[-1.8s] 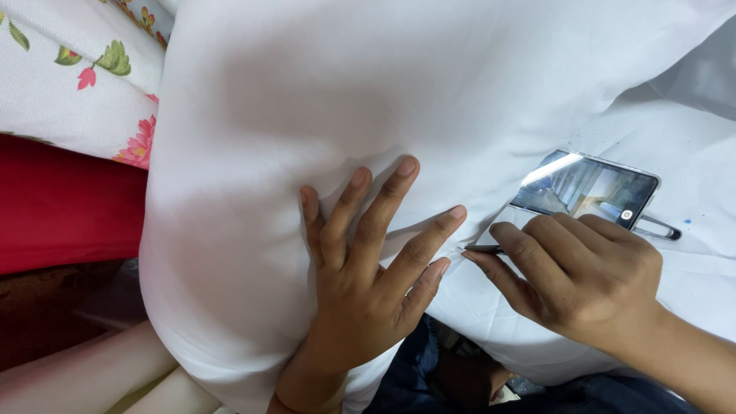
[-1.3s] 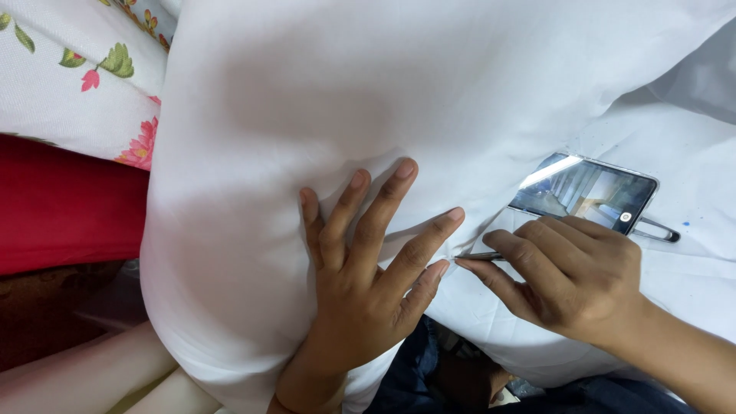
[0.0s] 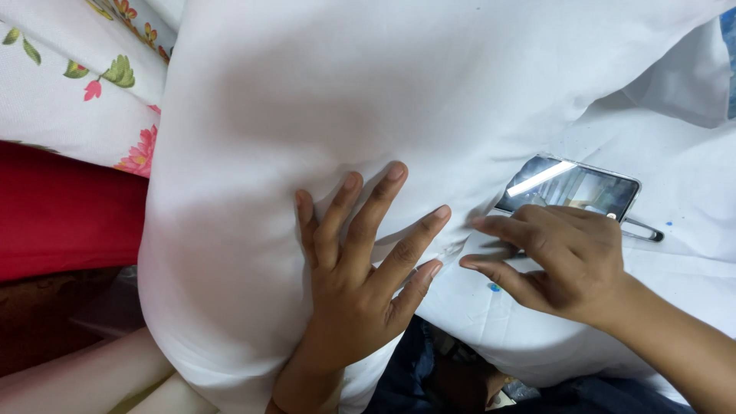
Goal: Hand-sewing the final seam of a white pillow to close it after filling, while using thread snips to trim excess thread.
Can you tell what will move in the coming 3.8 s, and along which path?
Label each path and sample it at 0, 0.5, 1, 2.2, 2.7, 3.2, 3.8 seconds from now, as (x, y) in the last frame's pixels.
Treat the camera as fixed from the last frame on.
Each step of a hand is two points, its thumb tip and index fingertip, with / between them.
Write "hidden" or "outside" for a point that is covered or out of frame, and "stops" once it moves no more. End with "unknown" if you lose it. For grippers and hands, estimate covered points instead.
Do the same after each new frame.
metal thread snips: (515, 250) (498, 263) (595, 199) (466, 248) (460, 246) (627, 154) (589, 113)
left hand: (444, 258)/(445, 210) (445, 260)/(446, 211) (443, 262)/(446, 214) (427, 253)/(446, 215) (425, 256)/(445, 215) (435, 259)/(445, 215) (437, 257)/(436, 211)
right hand: (469, 251)/(484, 222) (488, 264)/(463, 246) (536, 211)/(536, 216) (456, 255)/(480, 227) (451, 248)/(476, 238) (533, 173)/(598, 125) (524, 95)/(555, 74)

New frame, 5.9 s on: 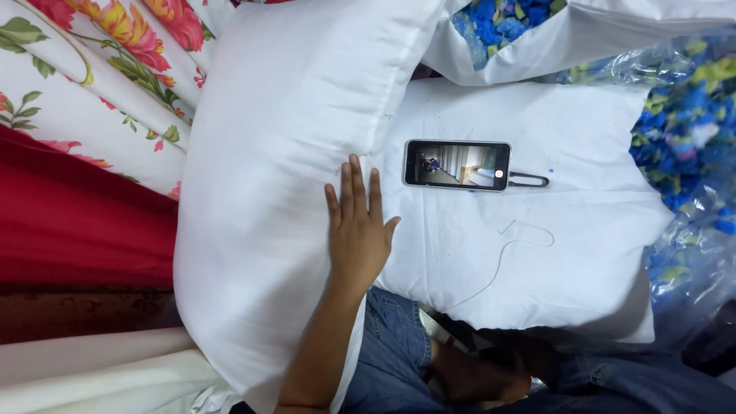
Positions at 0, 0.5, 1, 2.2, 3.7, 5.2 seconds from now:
sewing needle with white thread: (497, 267) (497, 267) (497, 267) (495, 293) (467, 351) (437, 299)
left hand: (397, 219)/(375, 171) (426, 230)/(417, 202) (471, 282)/(465, 276) (449, 323)/(448, 319) (462, 348)/(466, 348) (429, 294)/(432, 296)

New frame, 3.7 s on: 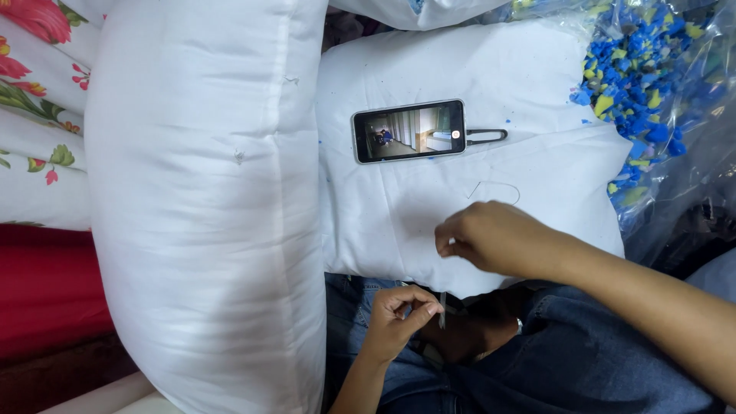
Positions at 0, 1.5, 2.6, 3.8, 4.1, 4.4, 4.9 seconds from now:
sewing needle with white thread: (443, 308) (401, 264) (394, 249) (389, 249) (395, 239) (396, 237) (404, 235)
left hand: (436, 307)/(439, 306) (390, 261)/(393, 262) (368, 268)/(367, 262) (394, 260)/(392, 259) (399, 260)/(392, 240) (415, 268)/(390, 237) (392, 264)/(402, 237)
right hand: (456, 255)/(450, 259) (433, 238)/(421, 212) (401, 252)/(401, 249) (389, 264)/(400, 260) (396, 256)/(404, 249) (399, 245)/(402, 246) (406, 236)/(403, 244)

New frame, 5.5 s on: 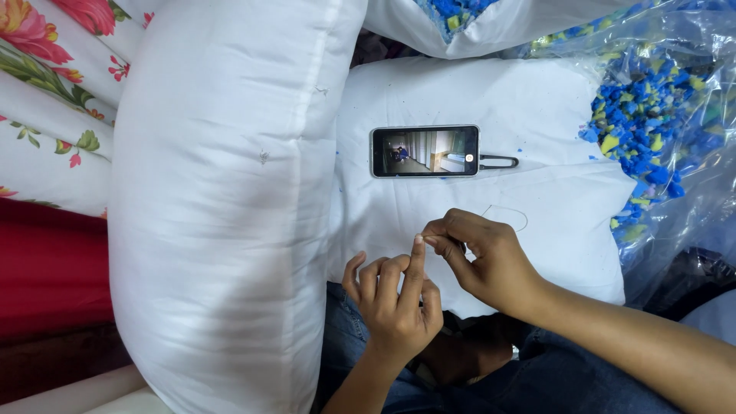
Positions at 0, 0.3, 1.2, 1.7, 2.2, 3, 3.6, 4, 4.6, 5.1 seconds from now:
sewing needle with white thread: (423, 238) (431, 245) (435, 262) (436, 252) (450, 254) (425, 260) (423, 270) (438, 252) (514, 212) (481, 209)
left hand: (416, 277)/(421, 240) (425, 259)/(426, 246) (417, 261)/(432, 261) (432, 251)/(432, 249) (433, 253)/(431, 251) (419, 265)/(422, 266) (403, 273)/(410, 277) (327, 299)/(330, 298) (365, 341)/(368, 342) (406, 384)/(410, 371)
right hand: (431, 244)/(428, 240) (438, 248)/(431, 253) (441, 266)/(435, 270) (448, 252)/(443, 257) (465, 235)/(460, 239) (440, 266)/(434, 265) (440, 279)/(433, 275) (471, 243)/(461, 240) (543, 193)/(540, 185) (503, 178)/(503, 169)

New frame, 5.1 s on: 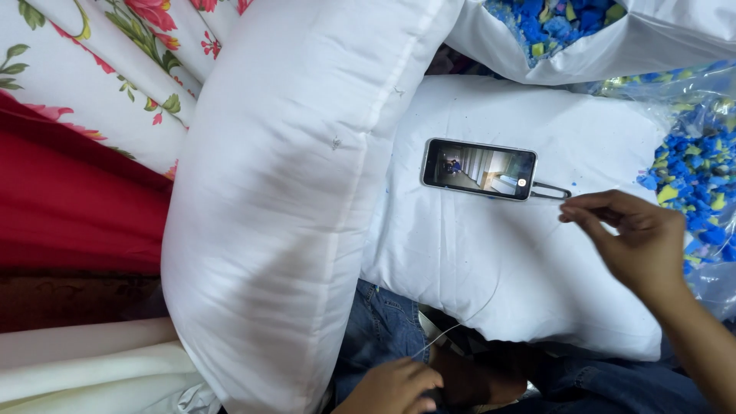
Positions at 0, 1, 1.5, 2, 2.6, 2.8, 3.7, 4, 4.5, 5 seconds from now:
sewing needle with white thread: (543, 239) (446, 133) (364, 168) (361, 166) (359, 171) (360, 174) (362, 178) stops
plump white stuffed pillow: (287, 170) (300, 149) (284, 111) (287, 120) (287, 123) (288, 125) (290, 126) (292, 127) stops
left hand: (427, 395)/(432, 382) (384, 197)/(377, 137) (350, 183)/(327, 143) (347, 178)/(339, 136) (338, 172)/(342, 142) (338, 172)/(343, 143) (338, 173)/(343, 142) (337, 175)/(342, 142) (334, 173)/(329, 180) (335, 174)/(328, 179)
right hand: (572, 214)/(575, 206) (463, 127)/(456, 115) (392, 167)/(372, 157) (386, 172)/(365, 161) (387, 165)/(364, 165) (387, 171)/(365, 166) (391, 174)/(366, 169) (383, 177)/(363, 171) (378, 179)/(360, 172) (384, 178)/(367, 170)

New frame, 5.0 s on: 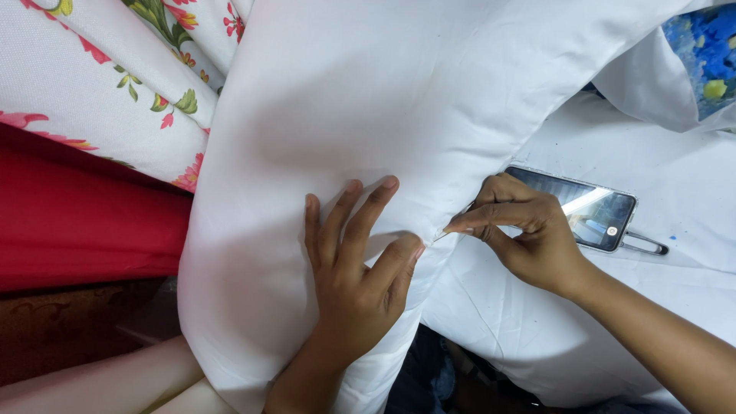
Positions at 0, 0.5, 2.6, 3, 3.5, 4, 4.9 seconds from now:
sewing needle with white thread: (439, 237) (436, 240) hidden (560, 371) (502, 302) (645, 359) (559, 362)
left hand: (423, 242)/(413, 250) (423, 241)/(415, 250) (428, 264)/(438, 236) outside/(561, 413) (508, 314)/(507, 340) (522, 325)/(518, 319) (543, 362)/(549, 369)

